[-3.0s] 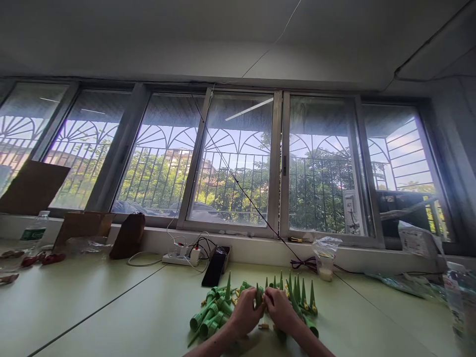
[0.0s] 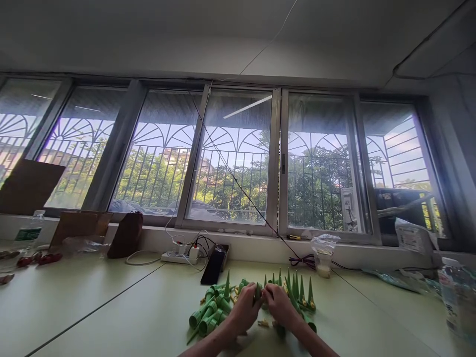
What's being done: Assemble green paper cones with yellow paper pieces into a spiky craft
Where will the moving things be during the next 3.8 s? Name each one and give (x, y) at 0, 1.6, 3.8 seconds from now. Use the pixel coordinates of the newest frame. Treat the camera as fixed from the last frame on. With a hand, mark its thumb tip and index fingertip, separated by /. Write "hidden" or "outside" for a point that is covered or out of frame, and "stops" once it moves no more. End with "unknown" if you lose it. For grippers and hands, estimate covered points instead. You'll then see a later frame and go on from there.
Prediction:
left hand: (262, 296)/(260, 302) (260, 295)/(261, 301) (267, 288)/(259, 296)

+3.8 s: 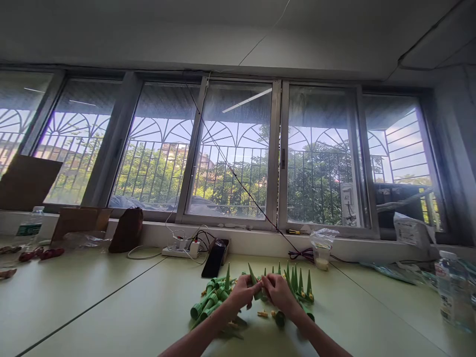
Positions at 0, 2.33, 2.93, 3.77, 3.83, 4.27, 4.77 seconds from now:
right hand: (262, 275)/(266, 291) (262, 279)/(266, 293) (262, 278)/(262, 295) (262, 283)/(262, 297) stops

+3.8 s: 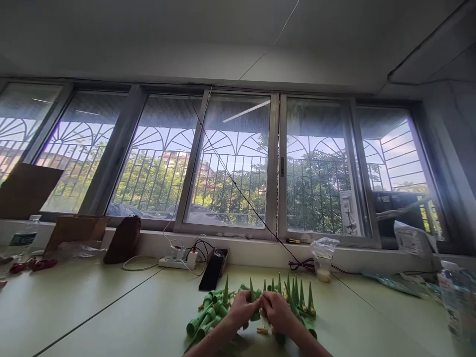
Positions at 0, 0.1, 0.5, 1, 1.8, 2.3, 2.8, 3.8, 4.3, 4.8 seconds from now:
right hand: (262, 296)/(263, 312) (262, 297)/(263, 313) (261, 299)/(261, 311) (262, 298)/(262, 313) (261, 299)/(261, 312) (259, 291)/(260, 300) (259, 290)/(261, 301) (259, 291)/(260, 300) (263, 287)/(264, 298) (264, 284)/(265, 291)

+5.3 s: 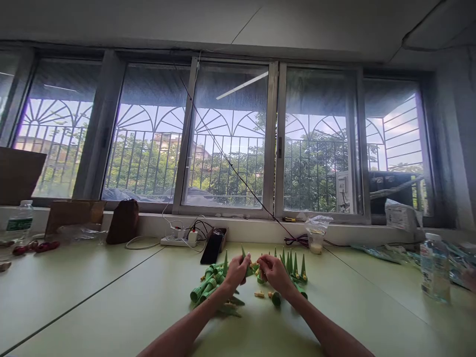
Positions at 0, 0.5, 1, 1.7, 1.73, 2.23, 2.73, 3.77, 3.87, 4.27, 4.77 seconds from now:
green paper cone: (245, 262) (248, 263) (250, 264) (250, 263) (250, 263) (250, 263) (250, 264) (250, 273) stops
small yellow paper piece: (259, 295) (259, 295) (259, 295) (259, 295) (259, 295) (259, 295) (259, 295) (257, 297) (258, 297) (259, 295) (255, 266)
left hand: (252, 252)/(248, 266) (254, 255)/(250, 268) (255, 257)/(248, 270) (256, 259)/(250, 272) (256, 259)/(250, 272) (255, 260)/(249, 273) (257, 261)/(251, 274) (238, 278)/(235, 281) (237, 283)/(234, 286) (235, 277)/(235, 282) (254, 260)/(252, 267)
right hand: (258, 259)/(258, 268) (255, 265)/(256, 270) (256, 261)/(260, 273) (256, 264)/(261, 278) (255, 265)/(259, 276) (256, 270)/(259, 276) (258, 269)/(262, 279) (257, 297)/(256, 294) (259, 299)/(257, 296) (262, 291)/(260, 296) (260, 267)/(258, 274)

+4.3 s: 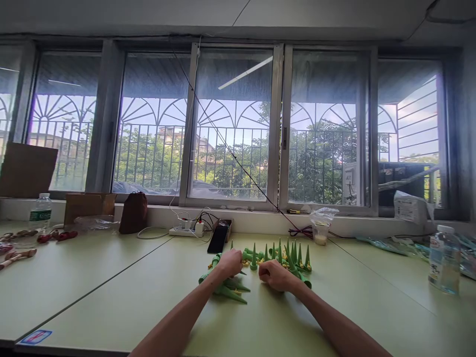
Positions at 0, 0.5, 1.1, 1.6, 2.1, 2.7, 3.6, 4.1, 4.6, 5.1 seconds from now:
green paper cone: hidden (248, 243) (255, 242) (257, 249) (259, 253) (259, 255) stops
small yellow paper piece: (263, 282) (259, 255) stops
left hand: (240, 265)/(240, 269) (258, 250)/(256, 256) (260, 253)/(256, 234) (262, 261)/(259, 242) (261, 265)/(261, 247) (264, 261)/(260, 249) (259, 261)/(258, 251) stops
right hand: (266, 278)/(263, 282) (263, 256)/(262, 262) (264, 254)/(259, 253) (266, 248)/(264, 247) (265, 249)/(264, 251) (265, 250)/(265, 254) (262, 250)/(263, 256) (265, 252)/(270, 263) (265, 249)/(269, 263) (264, 252)/(262, 253)

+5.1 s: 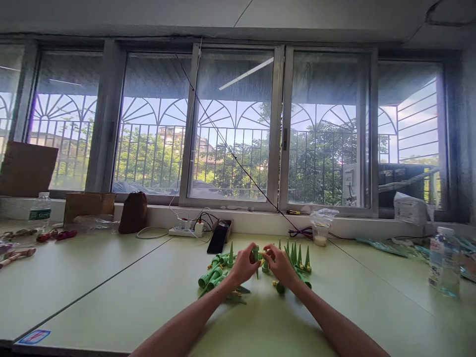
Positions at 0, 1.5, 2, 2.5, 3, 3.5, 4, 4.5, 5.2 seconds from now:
right hand: (264, 253)/(262, 254) (264, 250)/(268, 264) (262, 255)/(264, 259) (261, 255)/(265, 263) (266, 252)/(272, 264) (266, 251)/(272, 263) (263, 257)/(261, 255) (266, 258)/(265, 266) (266, 257)/(269, 266)

